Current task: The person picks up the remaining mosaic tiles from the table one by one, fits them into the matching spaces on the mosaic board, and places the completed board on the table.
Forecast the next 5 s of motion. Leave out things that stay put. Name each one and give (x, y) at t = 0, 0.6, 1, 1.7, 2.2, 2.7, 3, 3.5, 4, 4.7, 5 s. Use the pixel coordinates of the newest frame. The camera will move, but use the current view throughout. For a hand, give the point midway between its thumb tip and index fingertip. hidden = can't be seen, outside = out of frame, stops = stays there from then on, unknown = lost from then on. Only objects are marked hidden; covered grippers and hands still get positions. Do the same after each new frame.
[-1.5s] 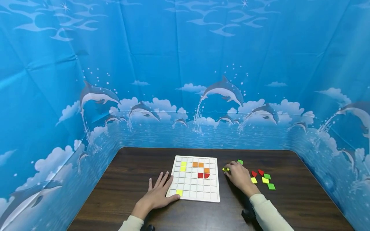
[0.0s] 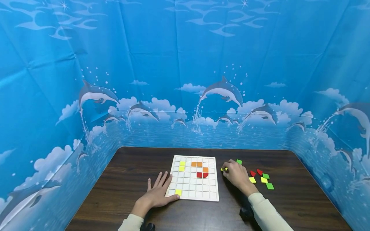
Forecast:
yellow square tile: (224, 169) (218, 168) (214, 168) (204, 167) (198, 168) (191, 170) (189, 170) (184, 172) (181, 173) stops
right hand: (219, 172) (213, 172) (209, 172) (200, 171) (194, 172) (187, 173) (184, 173) (179, 174) (177, 175) stops

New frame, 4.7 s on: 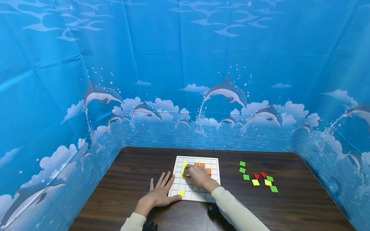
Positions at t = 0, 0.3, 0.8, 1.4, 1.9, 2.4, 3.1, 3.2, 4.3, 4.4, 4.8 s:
right hand: (180, 178) (181, 177) (184, 178) (191, 179) (208, 177) (222, 177) (241, 177) (243, 177) (265, 183) stops

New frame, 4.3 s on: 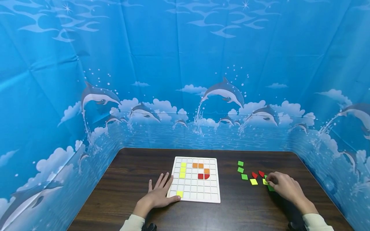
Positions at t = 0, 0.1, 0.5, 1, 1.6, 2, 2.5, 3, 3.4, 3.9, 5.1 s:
yellow square tile: (265, 182) (265, 182) (265, 180) (263, 180) (262, 181) (262, 181) (261, 179) (253, 177) (247, 176) (236, 175) (218, 174)
right hand: (263, 182) (263, 183) (263, 183) (260, 183) (260, 183) (259, 183) (257, 183) (250, 181) (244, 180) (233, 178) (213, 178)

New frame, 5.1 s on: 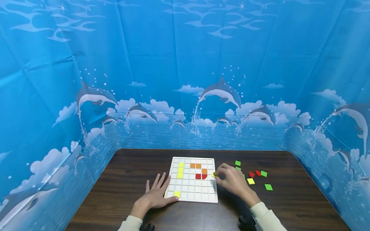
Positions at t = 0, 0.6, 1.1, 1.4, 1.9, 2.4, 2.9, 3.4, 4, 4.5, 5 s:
yellow square tile: (215, 174) (205, 175) (198, 176) (193, 177) (187, 179) (182, 180) (180, 181) stops
right hand: (211, 178) (201, 178) (194, 179) (190, 180) (184, 180) (178, 181) (175, 182) (175, 184) (175, 184) (177, 183) (183, 184)

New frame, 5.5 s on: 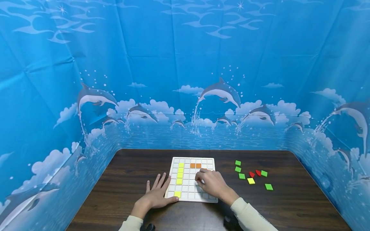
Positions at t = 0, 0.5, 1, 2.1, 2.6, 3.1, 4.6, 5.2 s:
yellow square tile: (251, 181) (251, 181) (251, 181) (251, 181) (250, 181) (251, 183) (244, 182) (232, 180)
right hand: (192, 182) (205, 182) (218, 180) (245, 179) (247, 184) (247, 186) (240, 186) (228, 184)

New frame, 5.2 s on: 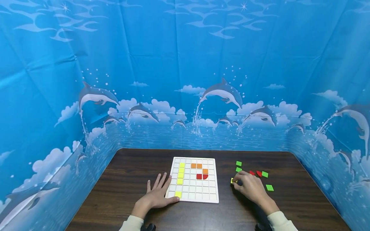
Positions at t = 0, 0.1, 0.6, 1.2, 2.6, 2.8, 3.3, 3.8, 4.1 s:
yellow square tile: (233, 181) (231, 181) (221, 180) (209, 179) (186, 185) (183, 186) (179, 188) stops
right hand: (229, 184) (227, 184) (217, 184) (205, 183) (181, 186) (178, 187) (174, 188) (174, 189) (175, 191)

